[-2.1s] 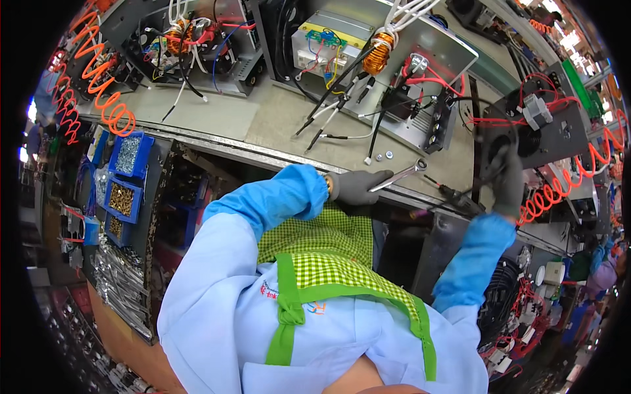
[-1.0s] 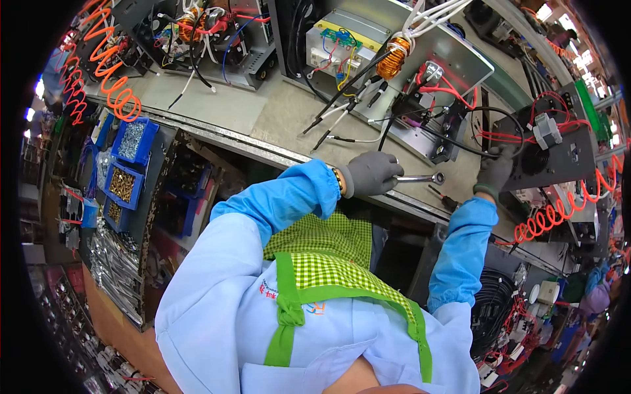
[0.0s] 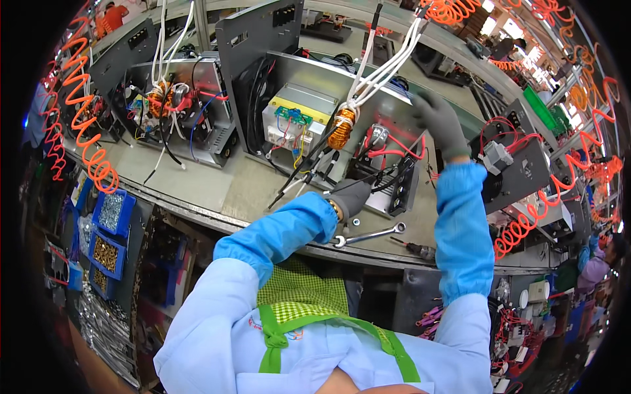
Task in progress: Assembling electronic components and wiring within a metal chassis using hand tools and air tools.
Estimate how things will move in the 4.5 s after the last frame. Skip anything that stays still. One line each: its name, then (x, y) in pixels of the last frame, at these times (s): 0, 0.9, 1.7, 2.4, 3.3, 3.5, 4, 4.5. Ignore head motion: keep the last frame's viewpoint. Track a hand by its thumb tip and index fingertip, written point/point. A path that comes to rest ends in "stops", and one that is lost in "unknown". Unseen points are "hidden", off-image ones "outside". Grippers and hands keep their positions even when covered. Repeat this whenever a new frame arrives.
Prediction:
looped black cable: (385, 184) (374, 189) (370, 190) (367, 191) (375, 195) stops
bundle of white wires: (392, 64) (432, 51) (405, 135) (404, 127) (402, 135) (400, 133) (400, 130) (397, 127)
left hand: (362, 195)/(363, 190) (407, 93)/(399, 84) (388, 212)/(391, 203) (391, 208)/(397, 203) (400, 185)/(397, 190) (398, 186)/(396, 191) (398, 187)/(397, 193) (402, 188)/(402, 194)
right hand: (418, 100)/(416, 98) (399, 95)/(386, 67) (426, 199)/(423, 204) (412, 178)/(413, 178) (406, 181)/(410, 179) (405, 181)/(409, 178) (404, 180)/(408, 173) (404, 179)/(409, 171)

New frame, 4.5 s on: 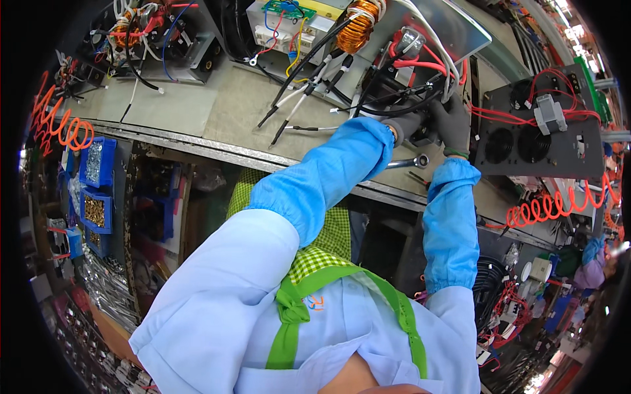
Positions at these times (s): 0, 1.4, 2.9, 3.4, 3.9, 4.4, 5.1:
left hand: (428, 112)/(426, 118) (422, 109)/(416, 113) (420, 110)/(418, 116) (427, 107)/(426, 110) (421, 109)/(421, 110) (418, 105)/(416, 107) (425, 127)/(424, 120)
right hand: (433, 102)/(440, 94) (433, 100)/(456, 96) stops

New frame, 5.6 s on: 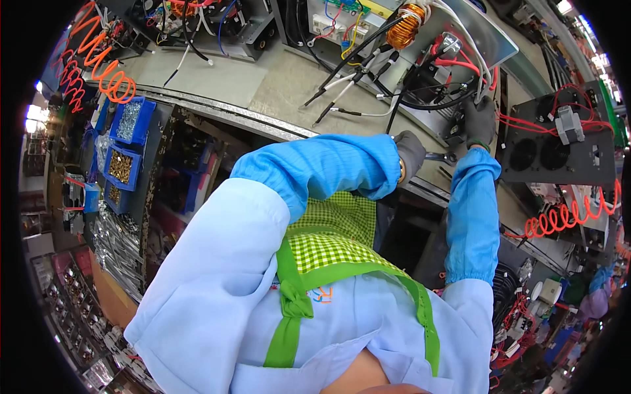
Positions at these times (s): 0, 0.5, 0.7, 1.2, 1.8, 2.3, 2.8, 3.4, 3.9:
silver combination wrench: (430, 156) (414, 155) (433, 150) hidden hidden (415, 151) (419, 142) (431, 143) (425, 153)
bundle of white wires: (468, 37) (471, 40) (467, 35) (468, 38) (476, 46) (471, 52) (473, 54) (477, 55) (466, 46)
left hand: (405, 162)/(408, 155) (409, 182)/(414, 170) (440, 147)/(436, 149) (461, 170)/(452, 148) (455, 178)/(460, 149) (415, 177)/(427, 136) (428, 169)/(428, 135) (440, 158)/(435, 146) (420, 184)/(432, 156)
right hand: (466, 98)/(486, 99) (464, 101)/(481, 97) (465, 98)/(480, 94) (464, 100)/(481, 96) (467, 100)/(481, 95) (454, 92)/(473, 93) (454, 93)/(472, 92) (455, 95)/(474, 93) (451, 90)/(466, 88)

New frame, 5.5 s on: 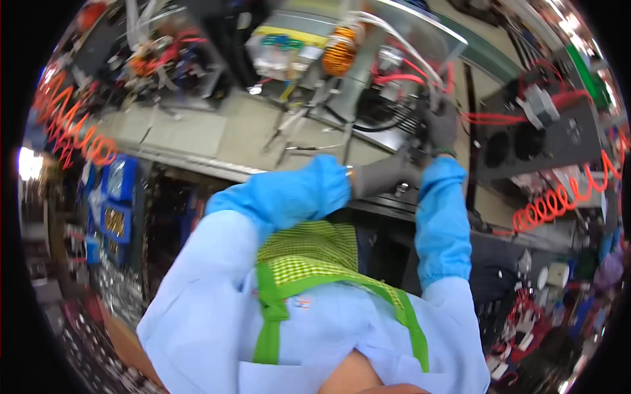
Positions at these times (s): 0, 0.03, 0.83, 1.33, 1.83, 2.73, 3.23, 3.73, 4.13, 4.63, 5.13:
silver combination wrench: (405, 171) (405, 163) (141, 205) (145, 208) stops
bundle of white wires: (407, 47) (395, 41) stops
flat silver metal strip: hidden hidden hidden hidden hidden (388, 211) (425, 152) (378, 120) (373, 125) (380, 120) (372, 122)
left hand: (413, 179)/(408, 152) (416, 164)/(414, 154) (143, 219)/(136, 208) (116, 282)/(113, 281) (112, 280)/(107, 279) (378, 208)/(383, 194) (357, 179)/(359, 176) (390, 181)/(396, 171) (396, 164)/(399, 154) (410, 143)/(413, 140) (415, 139)/(414, 134)
right hand: (421, 108)/(433, 99) (421, 106)/(432, 98) (434, 96)/(448, 84) (435, 101)/(450, 83) (430, 99)/(444, 81) (422, 240)/(426, 234) (471, 196)/(477, 198) (401, 136)/(408, 136) (397, 126)/(402, 122) (398, 128)/(401, 123) (400, 126)/(405, 120)

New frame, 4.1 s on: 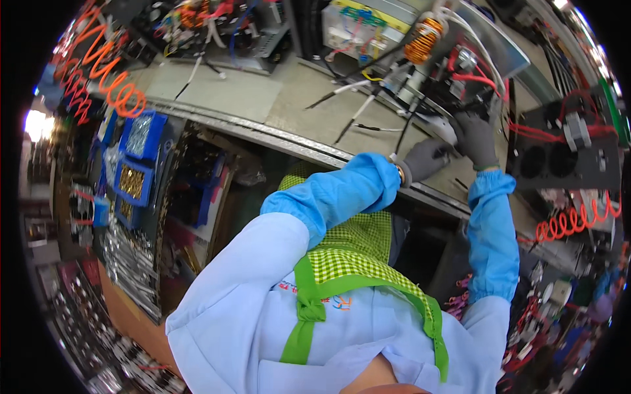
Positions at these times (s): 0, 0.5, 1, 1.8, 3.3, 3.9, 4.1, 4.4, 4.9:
left hand: (447, 159)/(450, 150) (461, 142)/(462, 139) (465, 139)/(463, 134) (463, 148)/(468, 144) (461, 146)/(466, 140) (461, 152)/(463, 145) (411, 159)/(418, 143) (141, 152)/(134, 145) (129, 192)/(125, 188)
right hand: (453, 123)/(457, 121) (454, 125)/(456, 121) (455, 124)/(459, 120) (460, 129)/(462, 121) (466, 140)/(466, 124) (469, 138)/(470, 124) (470, 137)/(470, 118) stops

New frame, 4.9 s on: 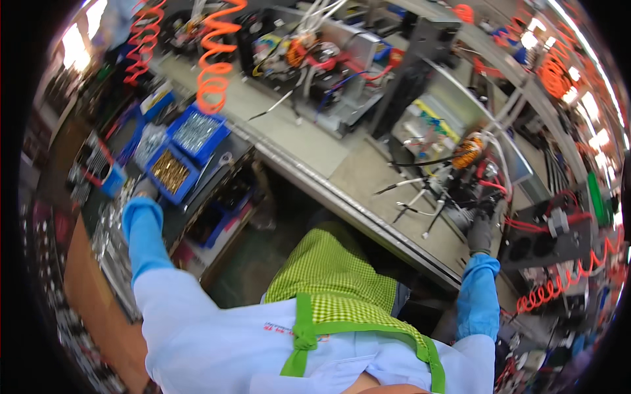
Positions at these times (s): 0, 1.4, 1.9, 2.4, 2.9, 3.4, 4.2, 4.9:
pneumatic screwdriver: (475, 282) (475, 282) (475, 278) (417, 274) (412, 270) (410, 270) (424, 266) (416, 251)
orange coiled air hose: (560, 281) (560, 281) (559, 255) (533, 292) (515, 308) (519, 306) (515, 304) (514, 283)
white wire with black tip: (404, 183) (404, 183) (409, 183) (414, 182) (411, 182) (416, 181) (425, 177) (405, 185)
thick black coil lead: (429, 163) (429, 163) (429, 163) (429, 163) (429, 163) (429, 163) (436, 152) (423, 168)
left hand: (156, 180)/(152, 173) (189, 150)/(197, 140) (418, 178)/(423, 191) (401, 181)/(407, 194) (411, 199)/(411, 208) (408, 183)/(412, 195) (421, 163)/(420, 169) (410, 140)/(403, 132)
right hand: (475, 228)/(479, 214) (483, 303)/(491, 291) (478, 300)/(477, 285) (426, 288)/(414, 284) (422, 281)/(401, 282) (407, 298)/(400, 285) (421, 288)/(412, 278) (414, 266)/(406, 261)

